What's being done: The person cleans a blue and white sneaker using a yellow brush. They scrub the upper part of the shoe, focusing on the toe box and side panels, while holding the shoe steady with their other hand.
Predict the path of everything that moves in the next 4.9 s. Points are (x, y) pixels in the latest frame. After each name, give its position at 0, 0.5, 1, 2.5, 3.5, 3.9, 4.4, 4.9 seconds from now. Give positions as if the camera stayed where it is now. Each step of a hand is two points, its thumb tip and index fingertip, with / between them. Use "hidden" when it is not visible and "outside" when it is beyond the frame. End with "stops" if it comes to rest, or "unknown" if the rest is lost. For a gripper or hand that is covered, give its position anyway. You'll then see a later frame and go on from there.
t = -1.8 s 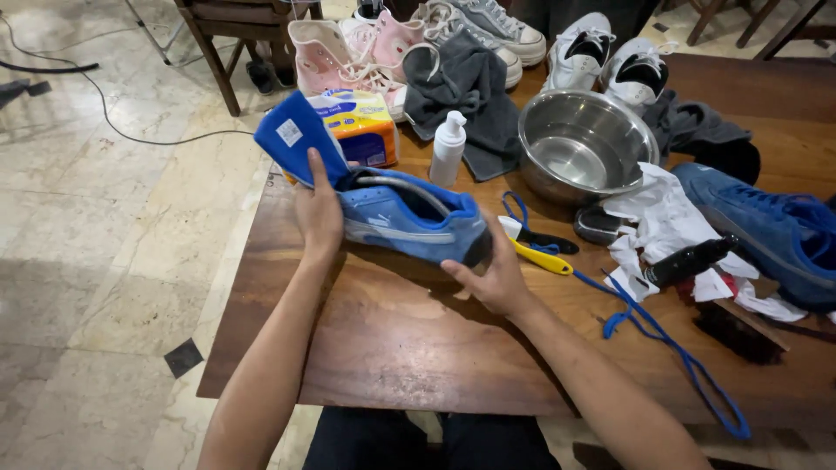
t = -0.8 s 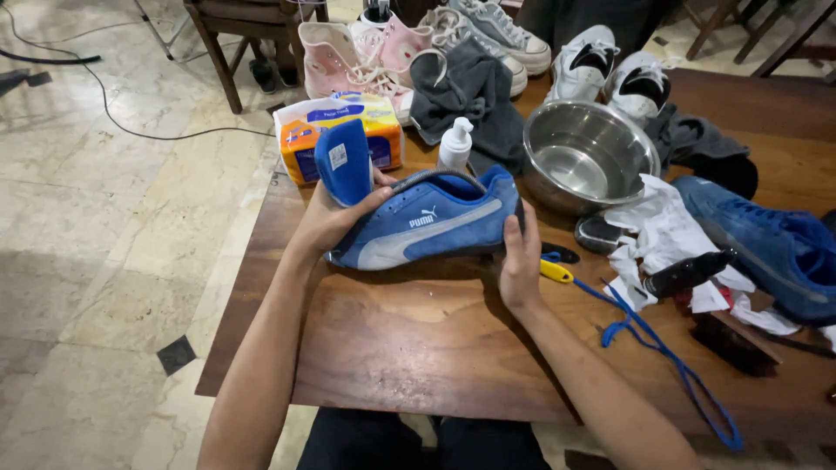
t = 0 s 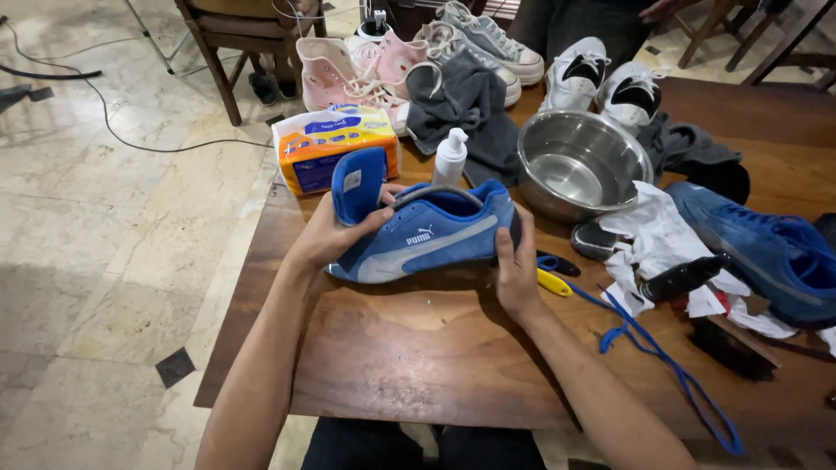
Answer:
blue suede sneaker with white stripe: (415, 239) (412, 241) (409, 245) (421, 234) (427, 240) (403, 247) (371, 252) (357, 270)
left hand: (400, 216)/(398, 206) (393, 214)/(395, 205) (388, 215)/(391, 206) (395, 206)/(382, 198) (394, 199)/(391, 188) (361, 180)/(363, 177) (332, 203)/(322, 162) (310, 213)/(305, 193)
right hand: (506, 229)/(502, 204) (504, 233)/(497, 208) (489, 234)/(489, 212) (487, 230)/(501, 198) (477, 258)/(509, 224) (440, 277)/(468, 233) (460, 238)/(466, 217) (441, 261)/(447, 229)

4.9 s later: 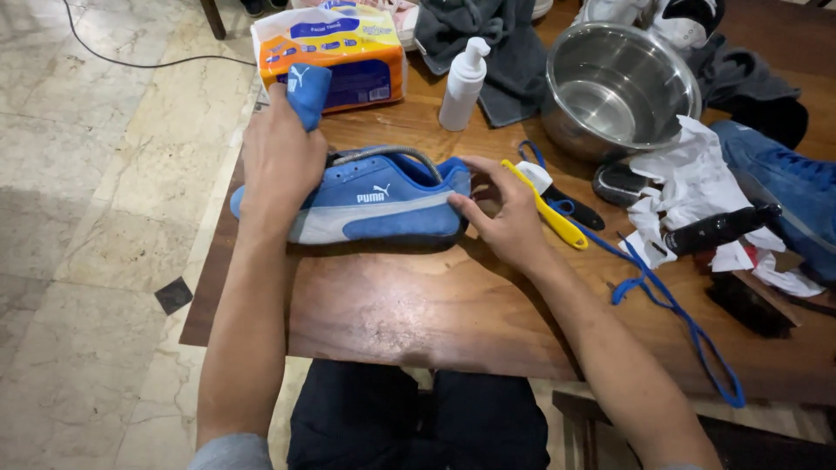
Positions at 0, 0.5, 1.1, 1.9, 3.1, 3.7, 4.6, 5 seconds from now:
blue suede sneaker with white stripe: (353, 202) (340, 186) (343, 186) (340, 172) (337, 175) (338, 182) (316, 219) (319, 215)
yellow brush: (545, 209) (545, 209) (541, 193) (545, 137) (500, 164) (528, 141) (519, 205) (517, 201)
left hand: (298, 133)/(292, 108) (455, 166)/(441, 159) (446, 165)/(440, 163) (440, 145)/(426, 160) (444, 152)/(436, 168) (446, 160)/(435, 170) (423, 186)/(415, 186) (425, 188)/(419, 179)
right hand: (450, 197)/(459, 159) (484, 162)/(478, 157) (527, 180)/(534, 157) (538, 151)/(527, 127) (467, 174)/(480, 140) (507, 148)/(515, 122) (477, 175)/(470, 160) (467, 182)/(466, 166)

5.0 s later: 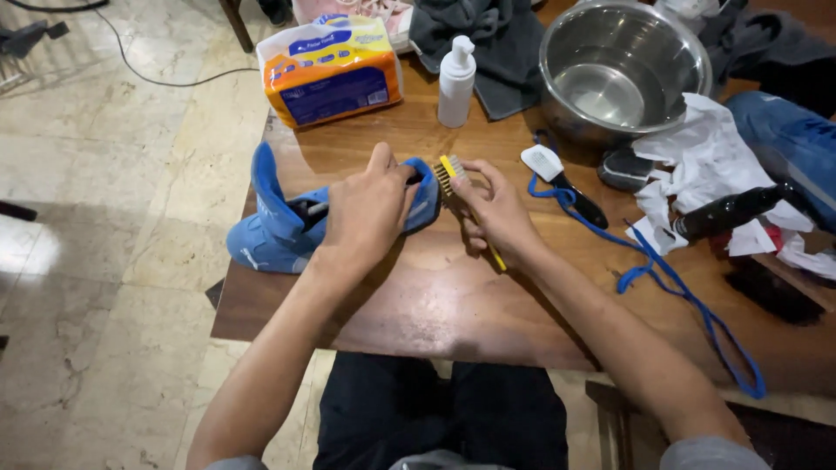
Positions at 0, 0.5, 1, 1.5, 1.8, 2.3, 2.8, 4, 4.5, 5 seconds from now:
blue suede sneaker with white stripe: (317, 219) (326, 224) stops
yellow brush: (469, 202) (462, 184) stops
left hand: (414, 188)/(410, 180) (417, 198)/(407, 189) (427, 211)/(414, 203) (428, 218)/(425, 204) (430, 216)/(426, 204) (427, 214)/(425, 203) (420, 211)/(422, 201) (422, 216)/(424, 206) stops

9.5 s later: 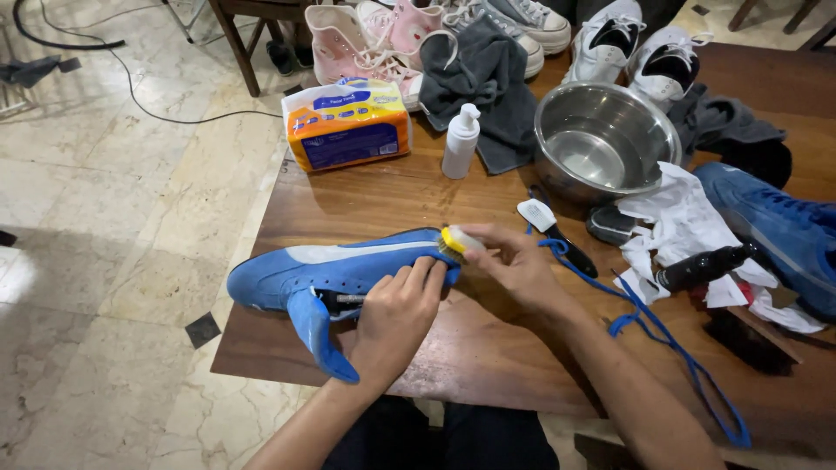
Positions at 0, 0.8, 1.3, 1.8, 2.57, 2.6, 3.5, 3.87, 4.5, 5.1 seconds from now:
blue suede sneaker with white stripe: (341, 272) (341, 271) (340, 272) (342, 271) (345, 271) (344, 273) (346, 268) (350, 256) stops
yellow brush: (466, 244) (471, 240) (478, 242) (465, 246) (474, 242) (470, 240) (477, 245) (472, 261) (475, 252) (479, 249)
left hand: (435, 271)/(440, 264) (432, 269)/(438, 265) (437, 274)/(440, 266) (438, 273)/(439, 267) (442, 274)/(439, 267) (442, 274)/(440, 268) (436, 285)/(440, 284) (428, 287)/(436, 284) (440, 271)/(437, 269) (440, 276)/(437, 273)

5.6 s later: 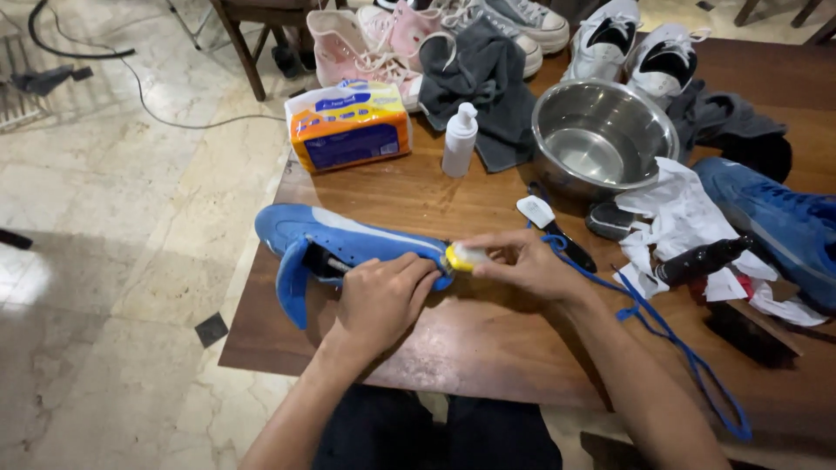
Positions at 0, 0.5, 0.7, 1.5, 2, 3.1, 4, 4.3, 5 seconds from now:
yellow brush: (472, 258) (477, 245) (474, 243) (472, 248) (484, 258) (491, 280) (486, 284) (485, 283) (487, 276)
right hand: (467, 269)/(458, 237) (471, 257)/(461, 225) (467, 254)/(458, 225) (472, 262)/(460, 230) (472, 256)/(455, 224) (458, 259)/(450, 225) (459, 248)/(450, 221) (459, 247)/(452, 221) (458, 241)/(457, 212)

